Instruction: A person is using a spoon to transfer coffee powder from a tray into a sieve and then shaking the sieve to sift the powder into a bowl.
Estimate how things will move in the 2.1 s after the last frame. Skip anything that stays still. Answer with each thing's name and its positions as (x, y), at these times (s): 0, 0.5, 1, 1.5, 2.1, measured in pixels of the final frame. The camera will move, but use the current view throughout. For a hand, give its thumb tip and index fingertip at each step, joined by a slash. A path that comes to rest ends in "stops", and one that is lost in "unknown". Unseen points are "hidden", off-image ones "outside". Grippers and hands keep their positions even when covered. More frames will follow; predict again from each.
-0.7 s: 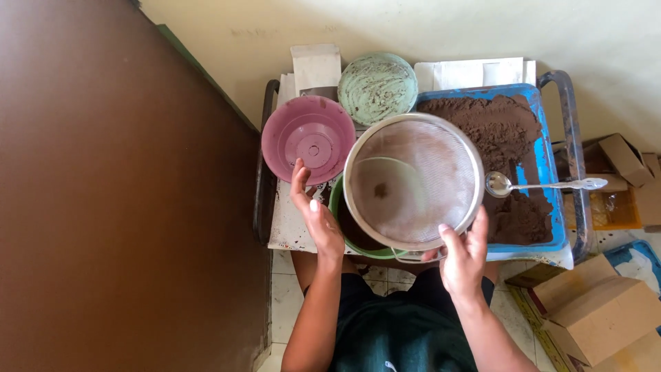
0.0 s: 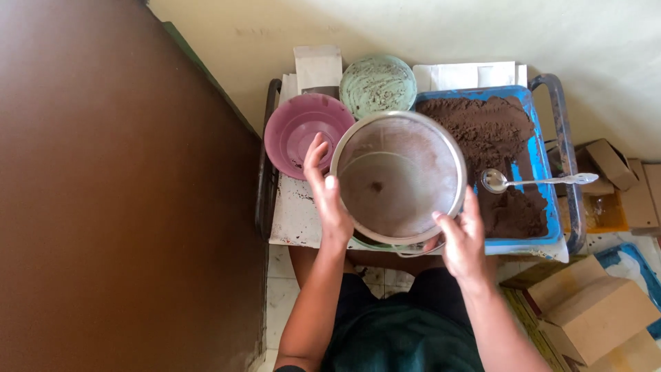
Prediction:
round metal mesh sieve: (399, 178) (397, 201) (404, 184) (399, 187) (399, 181)
left hand: (333, 175)/(327, 139) (314, 214)/(322, 176) (306, 235)/(290, 198) (317, 218)/(305, 182) (329, 216)/(316, 176)
right hand: (437, 212)/(456, 176) (443, 226)/(465, 191) (442, 225)/(471, 195) (437, 221)/(464, 184) (433, 217)/(469, 183)

